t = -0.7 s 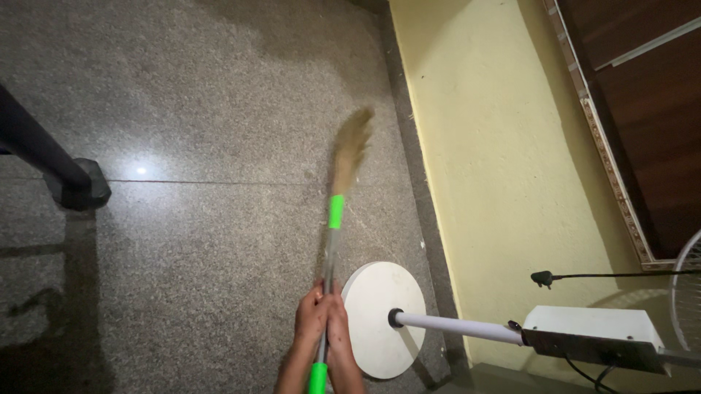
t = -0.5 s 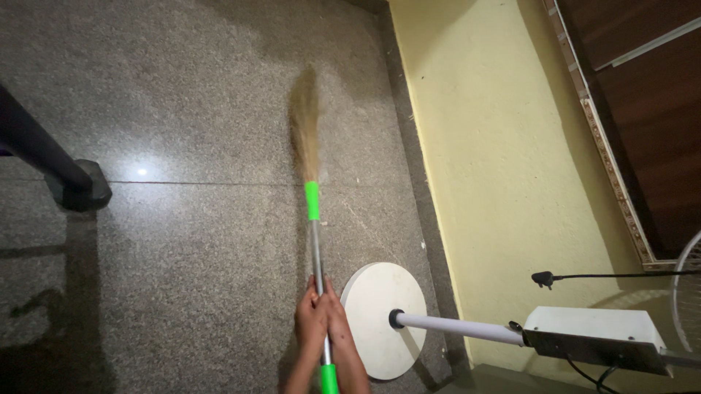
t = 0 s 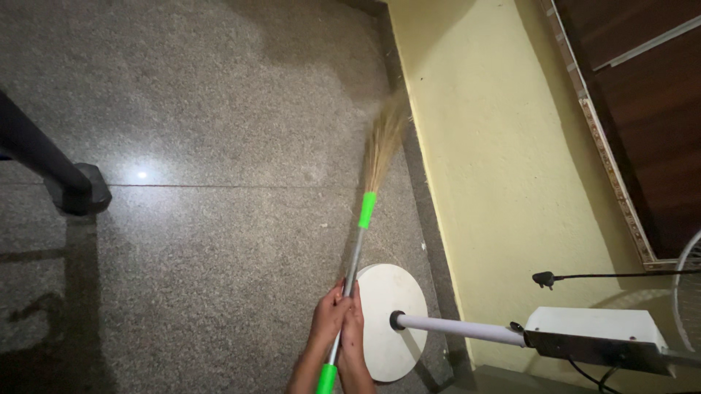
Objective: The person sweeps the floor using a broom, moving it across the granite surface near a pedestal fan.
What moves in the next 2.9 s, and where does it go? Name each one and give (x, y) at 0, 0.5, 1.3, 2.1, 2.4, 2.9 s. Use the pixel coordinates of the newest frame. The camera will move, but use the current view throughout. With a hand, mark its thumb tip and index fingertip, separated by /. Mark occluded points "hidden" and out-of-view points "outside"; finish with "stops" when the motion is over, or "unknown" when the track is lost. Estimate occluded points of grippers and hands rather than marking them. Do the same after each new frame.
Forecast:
grass broom with green and silver handle: (366, 218) (309, 201) (324, 218) (344, 233) (310, 213) (369, 221)
left hand: (347, 298)/(345, 281) (330, 291)/(315, 273) (327, 288)/(318, 275) (340, 309)/(337, 293) (337, 303)/(323, 284) (353, 308)/(349, 283)
right hand: (346, 301)/(350, 282) (337, 295)/(326, 278) (324, 289)/(324, 276) (346, 298)/(330, 296) (335, 306)/(331, 286) (349, 306)/(353, 288)

